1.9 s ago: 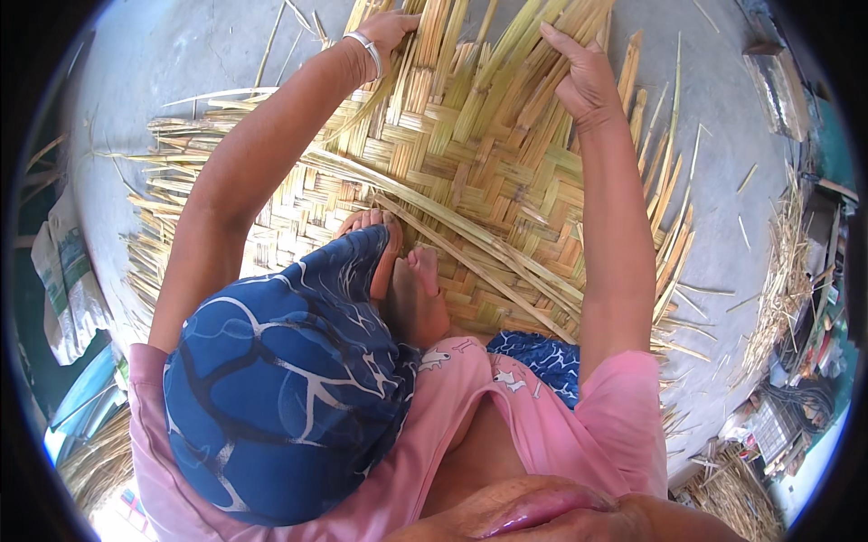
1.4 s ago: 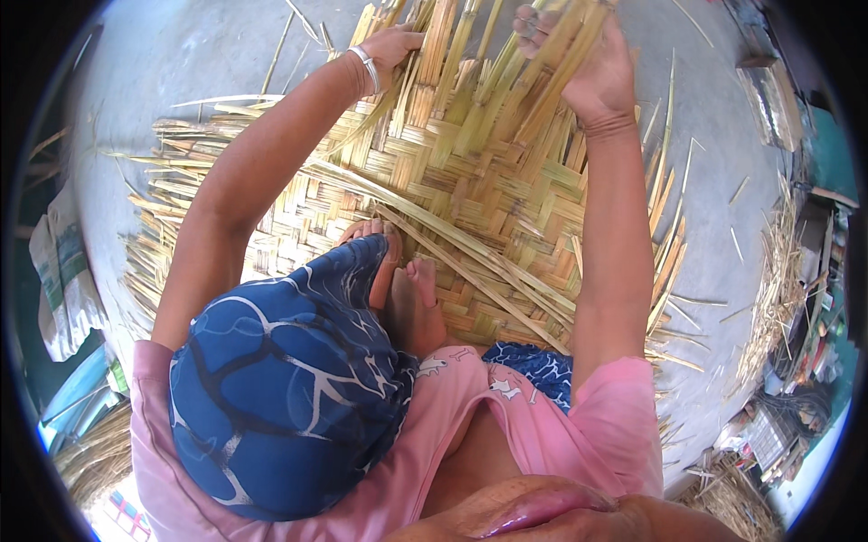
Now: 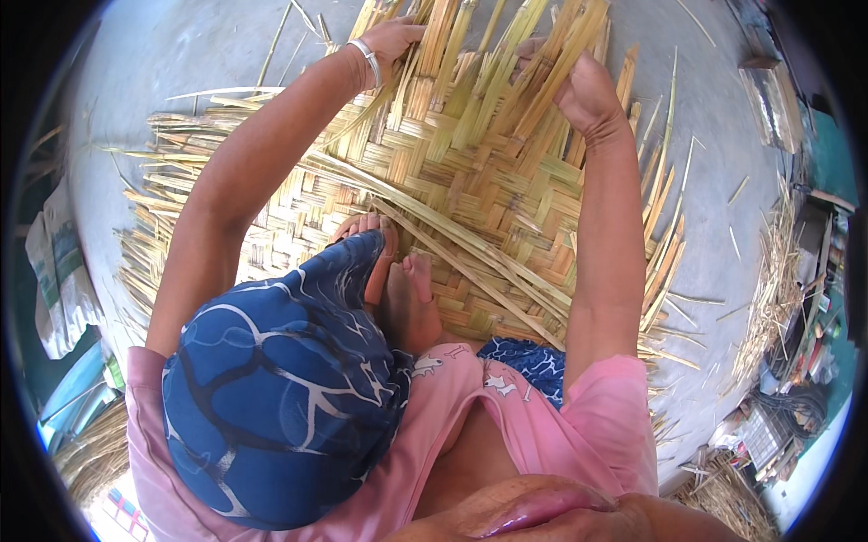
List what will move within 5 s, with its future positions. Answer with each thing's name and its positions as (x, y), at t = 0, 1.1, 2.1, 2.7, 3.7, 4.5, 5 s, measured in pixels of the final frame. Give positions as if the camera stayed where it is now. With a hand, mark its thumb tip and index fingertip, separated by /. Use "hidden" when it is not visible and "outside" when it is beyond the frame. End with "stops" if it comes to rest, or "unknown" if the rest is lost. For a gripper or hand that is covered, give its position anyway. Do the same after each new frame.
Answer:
long flat yellow-green reed strip: (358, 117) (469, 63) (462, 91) (466, 90) (461, 111) (566, 138) (561, 112)
left hand: (433, 33)/(438, 27) (423, 58)/(426, 47) (382, 62)/(373, 53) (390, 63)/(382, 57) (440, 132)/(461, 92) (553, 146)/(536, 126) (555, 124)/(538, 118)
right hand: (555, 36)/(522, 40) (601, 98)/(593, 91) (595, 143)/(586, 135) (582, 130)/(571, 123) (582, 144)/(575, 135) (648, 148)/(624, 141) (586, 108)/(586, 111)

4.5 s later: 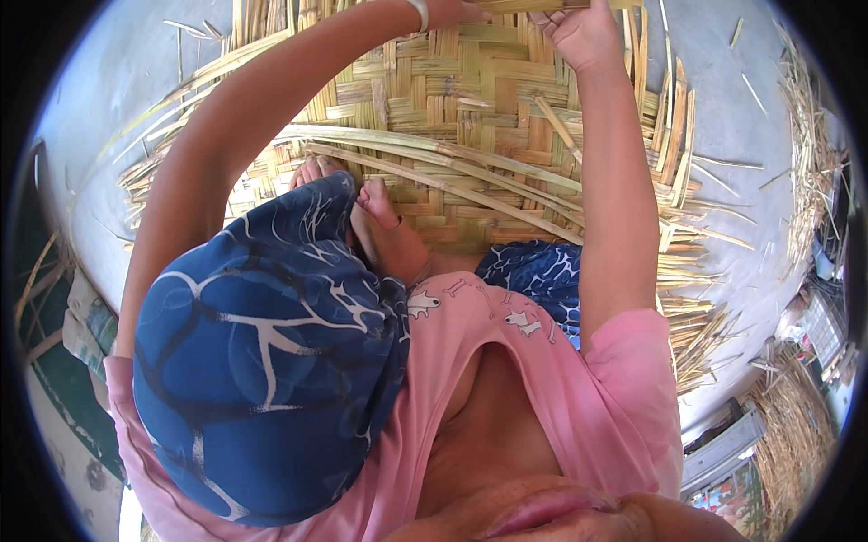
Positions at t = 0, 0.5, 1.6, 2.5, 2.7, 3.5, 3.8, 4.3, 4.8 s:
long flat yellow-green reed strip: (495, 7) outside (466, 8) (446, 1) (445, 3) (443, 5) (446, 5) (457, 2) (455, 3)
left hand: (479, 19)/(456, 9) outside (481, 13)/(465, 4) outside outside outside outside outside outside

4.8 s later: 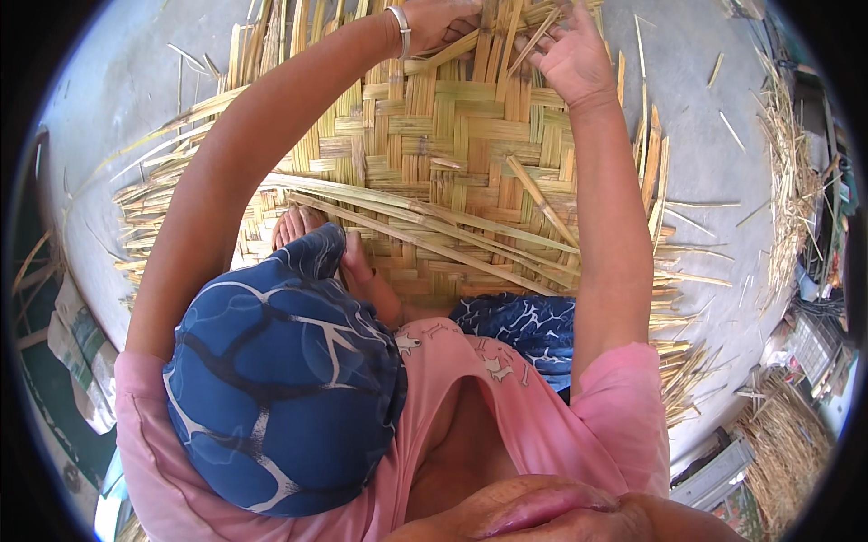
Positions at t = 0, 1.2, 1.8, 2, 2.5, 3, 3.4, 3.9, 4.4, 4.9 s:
long flat yellow-green reed strip: (441, 57) (442, 59) (444, 61) (442, 64) (431, 62) (436, 56) (431, 61) (437, 62) (445, 72) (454, 71)
left hand: (480, 5)/(486, 30) (468, 29)/(476, 19) (469, 44)/(476, 31) (465, 50)/(473, 38) (450, 50)/(453, 46) (451, 50)/(452, 34) (455, 43)/(456, 30) (426, 80)/(426, 42) (426, 96)/(428, 62) (431, 94)/(433, 77)
right hand: (581, 6)/(546, 5) (570, 50)/(562, 53) (563, 71)/(564, 76) (565, 67)/(562, 75) (564, 42)/(564, 41) (577, 36)/(561, 34) (559, 49)/(556, 48) (546, 57)/(547, 58) (546, 73)/(547, 72) (558, 75)/(550, 76)

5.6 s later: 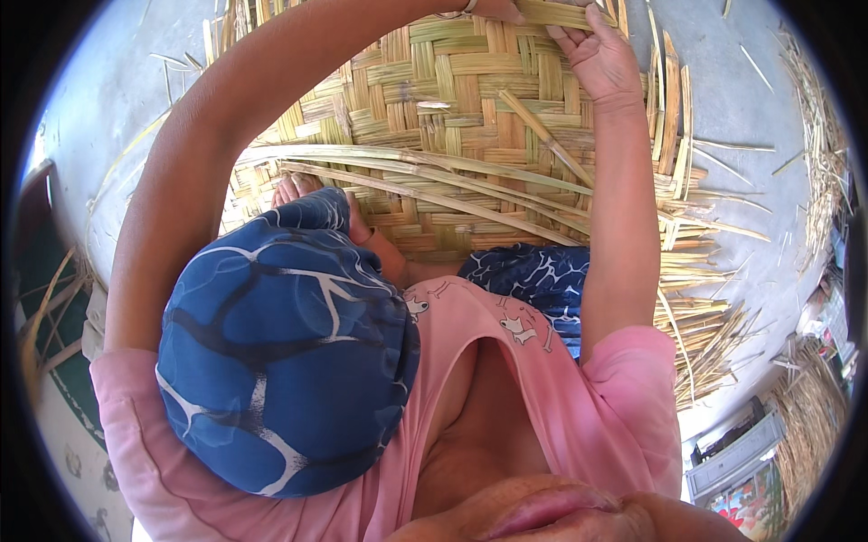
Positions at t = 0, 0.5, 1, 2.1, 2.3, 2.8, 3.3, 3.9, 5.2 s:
long flat yellow-green reed strip: (536, 12) (538, 6) (539, 6) outside outside outside (401, 17) (402, 17) (356, 29)
left hand: (511, 20)/(510, 8) (524, 21)/(504, 6) (512, 20)/(505, 6) outside outside (515, 1)/outside outside outside (503, 52)/(498, 15)
right hand: (596, 5)/outside outside outside outside outside outside outside outside outside

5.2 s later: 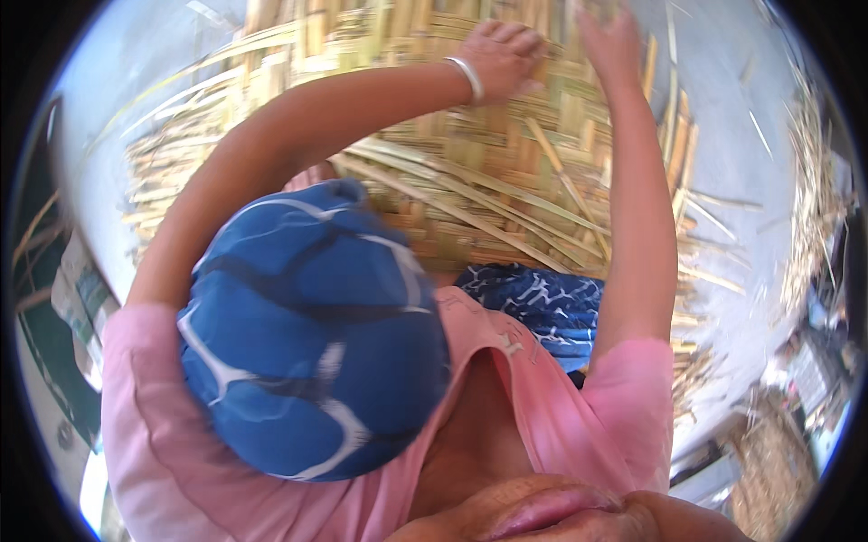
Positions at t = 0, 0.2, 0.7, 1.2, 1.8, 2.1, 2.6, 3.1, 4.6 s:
long flat yellow-green reed strip: (407, 27) (407, 27) (328, 16) (317, 24) (274, 30) (256, 31) (146, 99) (176, 106) (169, 78)
left hand: (537, 82)/(541, 47) (490, 93)/(498, 59) (250, 28)/(263, 29) (271, 24)/(272, 28) (179, 69)/(187, 59) (171, 66)/(176, 59) (131, 116)/(142, 102) (148, 130)/(148, 125) (151, 89)/(165, 90)
right hand: (584, 9)/(614, 6) (515, 25)/outside (429, 43)/(461, 11) (430, 53)/(469, 16) (439, 56)/(472, 17) (430, 26)/outside (151, 117)/(168, 86) (169, 123)/(182, 104) (161, 95)/(172, 86)

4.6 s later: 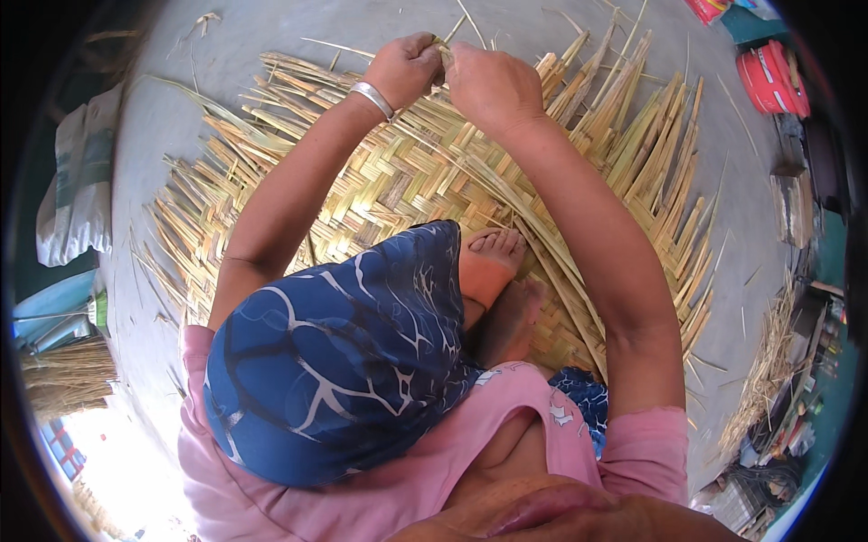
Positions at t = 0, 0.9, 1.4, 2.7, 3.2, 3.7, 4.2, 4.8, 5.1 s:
long flat yellow-green reed strip: (442, 51) (531, 109) (543, 119) (540, 110) (533, 111) (538, 114) (536, 117) (538, 119) (528, 123)
left hand: (442, 46)/(442, 60) (415, 25)/(416, 31) (510, 98)/(515, 90) (526, 98)/(520, 96) (518, 104)/(512, 99) (541, 100)/(536, 105) (527, 86)/(533, 88) (489, 99)/(485, 86) (503, 94)/(498, 78)
right hand: (461, 68)/(462, 69) (457, 52)/(466, 52) (482, 66)/(481, 53) (550, 115)/(553, 116) (545, 114)/(551, 118) (543, 117)/(548, 124) (537, 114)/(537, 116) (544, 124)/(544, 110) (541, 137)/(539, 122)

